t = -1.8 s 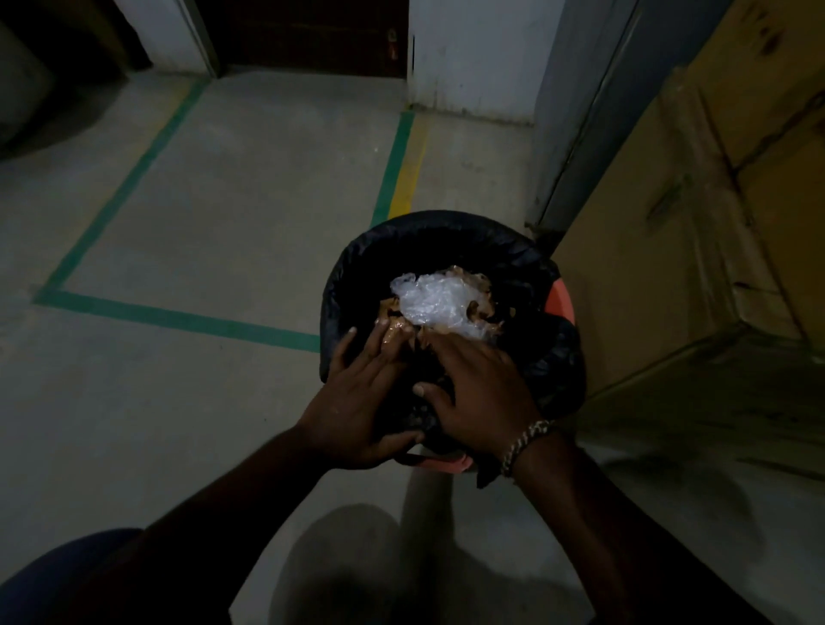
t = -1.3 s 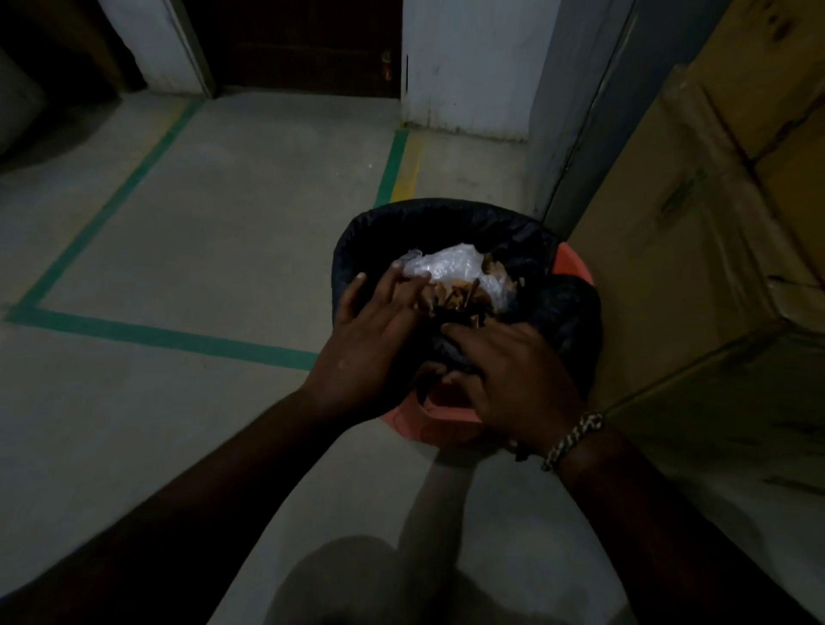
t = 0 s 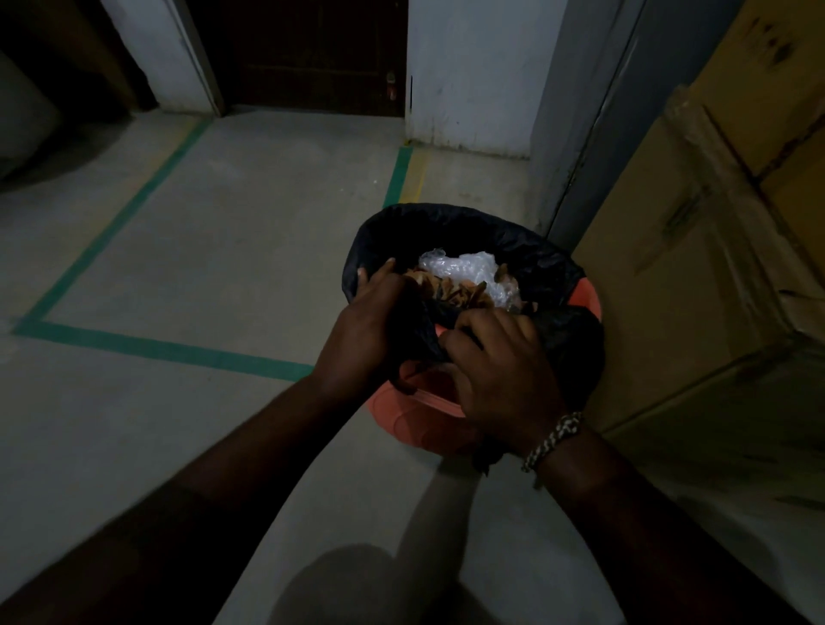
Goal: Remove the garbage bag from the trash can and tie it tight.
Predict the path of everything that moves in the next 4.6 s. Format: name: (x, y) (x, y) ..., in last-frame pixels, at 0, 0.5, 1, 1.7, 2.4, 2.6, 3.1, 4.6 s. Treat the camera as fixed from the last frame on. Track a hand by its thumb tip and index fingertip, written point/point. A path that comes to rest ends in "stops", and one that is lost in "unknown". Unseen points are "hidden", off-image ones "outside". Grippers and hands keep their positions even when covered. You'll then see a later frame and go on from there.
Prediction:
black garbage bag: (470, 296) (484, 305) (458, 326) (444, 351) (442, 356) (447, 353) (438, 348) (448, 357)
red plastic trash can: (464, 361) (484, 357) (467, 364) (457, 365) stops
left hand: (420, 324)/(414, 292) (435, 351)/(447, 309) (421, 406)/(419, 366) (424, 427)/(423, 415) (515, 420)/(506, 389) (540, 430)/(512, 337) (512, 378)/(544, 378) unknown
right hand: (452, 356)/(451, 343) (452, 353)/(441, 321) (432, 411)/(411, 388) (482, 424)/(463, 376) (599, 362)/(575, 338) (577, 352)/(549, 326) (544, 327)/(537, 308) (500, 308)/(495, 290)

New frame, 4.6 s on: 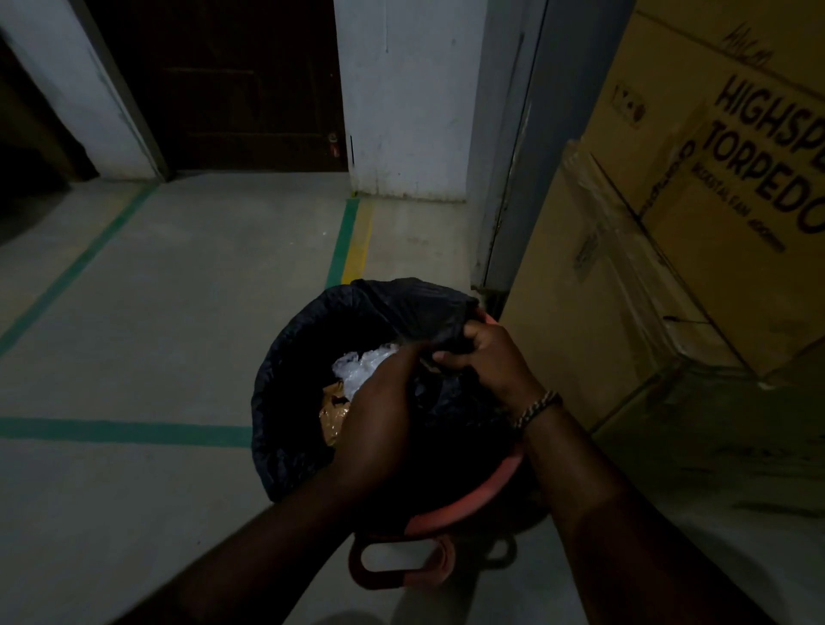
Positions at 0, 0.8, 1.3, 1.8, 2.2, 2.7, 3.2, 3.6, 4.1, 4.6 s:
black garbage bag: (393, 406) (396, 412) (389, 429) (390, 437) (401, 438) (394, 427) (390, 439) (382, 421) (385, 414) (387, 414)

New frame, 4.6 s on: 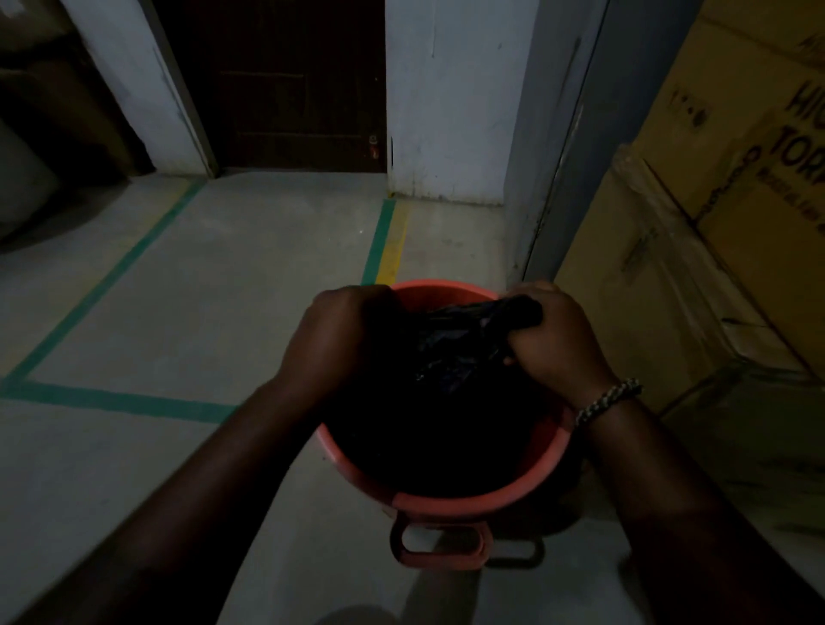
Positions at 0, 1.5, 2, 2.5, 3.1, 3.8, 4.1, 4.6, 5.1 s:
black garbage bag: (436, 399) (445, 396) (444, 398) (438, 412) (444, 409) (435, 403) (437, 403) (430, 418) (443, 402)
left hand: (401, 333)/(399, 313) (393, 303)/(402, 292) (418, 336)/(427, 322) (441, 311)/(459, 300) (434, 333)/(438, 345) (412, 304)/(409, 301) (411, 298)/(406, 300) (465, 330)/(454, 296) (442, 456)/(417, 404)
right hand: (504, 323)/(492, 316) (492, 293)/(491, 298) (500, 294)/(495, 290) (440, 340)/(434, 294) (453, 306)/(456, 267) (452, 324)/(455, 341) (438, 356)/(440, 347) (427, 353)/(419, 330) (450, 319)/(468, 345)

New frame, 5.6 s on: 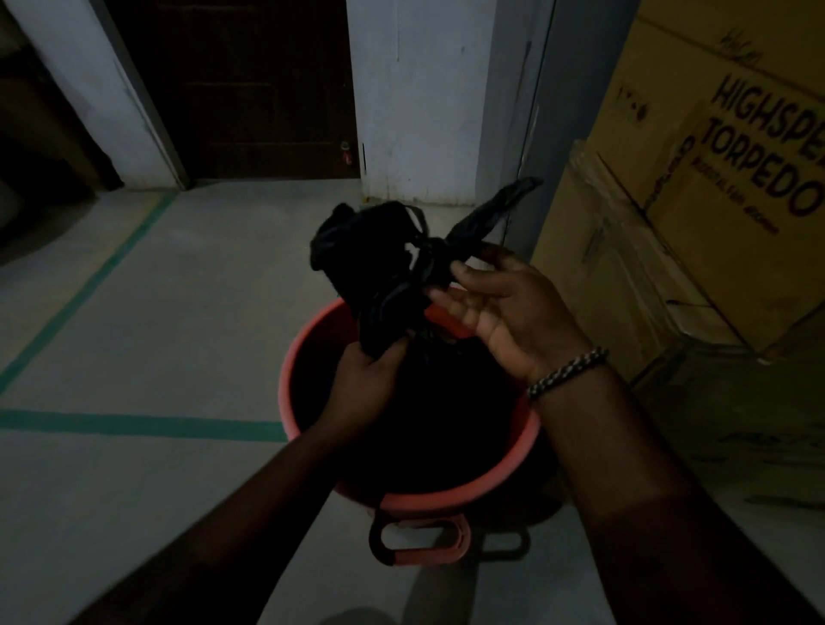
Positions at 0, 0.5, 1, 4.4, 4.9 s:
left hand: (407, 337)/(410, 350) (388, 312)/(393, 303) (414, 341)/(422, 325) (389, 372)/(391, 341) (368, 361)/(382, 343)
right hand: (454, 278)/(454, 253) (439, 348)/(426, 337) (445, 338)/(434, 324) (437, 295)/(427, 288) (524, 280)/(534, 265)

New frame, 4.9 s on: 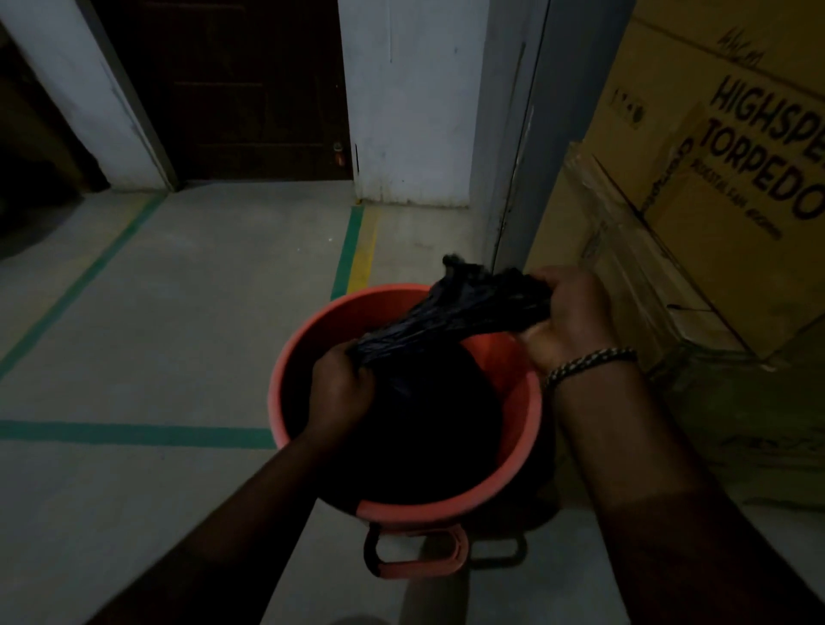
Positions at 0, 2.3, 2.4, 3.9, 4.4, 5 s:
black garbage bag: (423, 406) (424, 414) (426, 414) (359, 418) (421, 392) (423, 393)
red plastic trash can: (405, 405) (405, 405) (405, 405) (409, 404) (443, 428) (435, 408)
left hand: (362, 368)/(376, 349) (394, 318)/(395, 314) (393, 311)/(397, 325) unknown
right hand: (522, 285)/(531, 269) (470, 370)/(461, 364) (462, 389)/(469, 391) (344, 443)/(355, 374) (366, 458)/(329, 425) (444, 355)/(442, 364)

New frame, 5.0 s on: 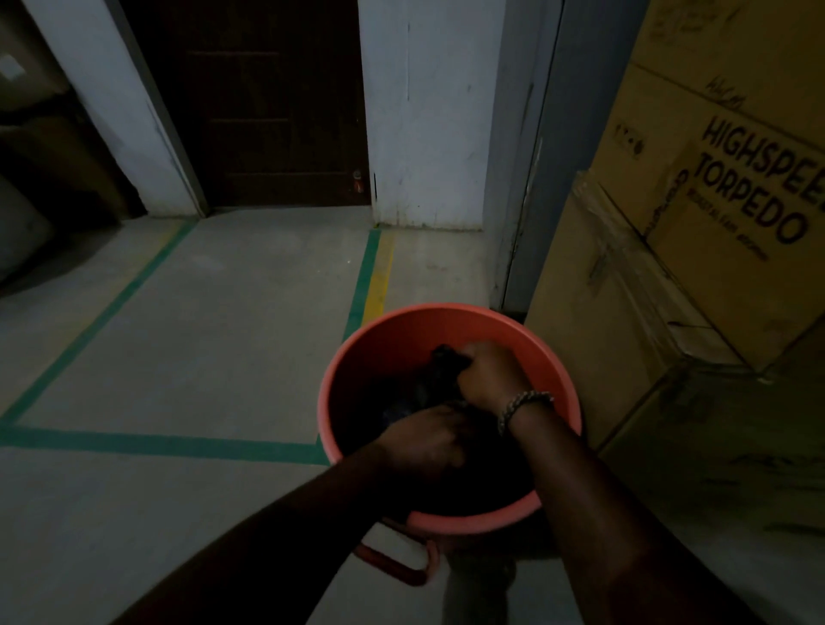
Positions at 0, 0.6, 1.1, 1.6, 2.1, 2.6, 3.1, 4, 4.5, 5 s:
black garbage bag: (438, 406) (462, 444) (452, 458) (452, 461) (451, 450) (443, 464) (438, 468) (444, 458) stops
red plastic trash can: (450, 420) (452, 439) stops
left hand: (461, 453)/(455, 448) (438, 378)/(435, 371) (452, 378)/(456, 371) (448, 379)/(449, 381) (426, 352)/(436, 370) (423, 371)/(429, 371) (422, 375)/(427, 372) (438, 385)/(442, 379) (435, 389)/(443, 377) (438, 383)/(445, 381)
right hand: (458, 370)/(456, 379) (492, 362)/(480, 334) (458, 367)/(444, 364) (460, 392)/(457, 377) (466, 349)/(453, 329) (420, 401)/(417, 377) (421, 397)/(419, 380) (441, 377)/(442, 376) (446, 378)/(444, 372) (450, 379)/(448, 371)

